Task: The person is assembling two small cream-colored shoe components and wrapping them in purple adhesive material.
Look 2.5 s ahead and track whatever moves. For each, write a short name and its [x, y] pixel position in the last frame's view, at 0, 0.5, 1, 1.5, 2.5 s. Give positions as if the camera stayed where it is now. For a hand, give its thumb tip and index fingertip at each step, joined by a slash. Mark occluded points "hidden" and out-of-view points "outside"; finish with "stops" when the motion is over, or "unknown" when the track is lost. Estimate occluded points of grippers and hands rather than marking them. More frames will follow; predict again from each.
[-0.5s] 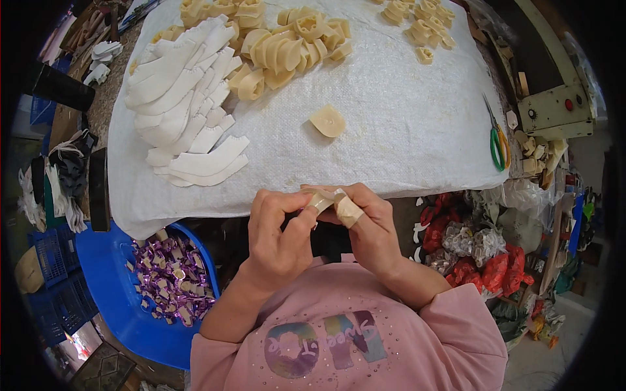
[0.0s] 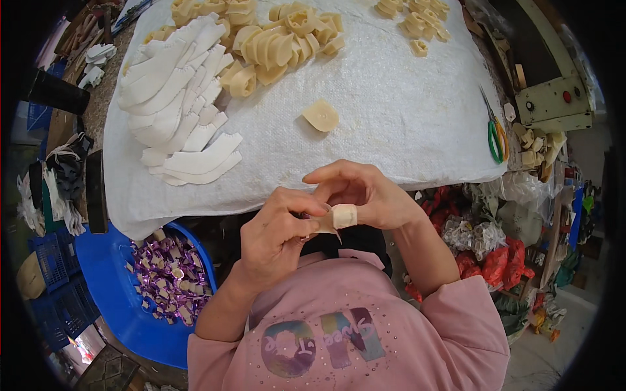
cream shoe heel piece with purple wrap: [324, 221] [310, 204] [314, 203] [313, 201] [304, 211]
left hand: [317, 221]/[310, 221] [305, 206]/[300, 199] [311, 198]/[304, 192] [314, 217]/[312, 214] [292, 202]/[308, 171]
right hand: [328, 210]/[308, 179] [325, 189]/[313, 158] [320, 199]/[317, 186] [321, 208]/[309, 163] [306, 223]/[300, 187]

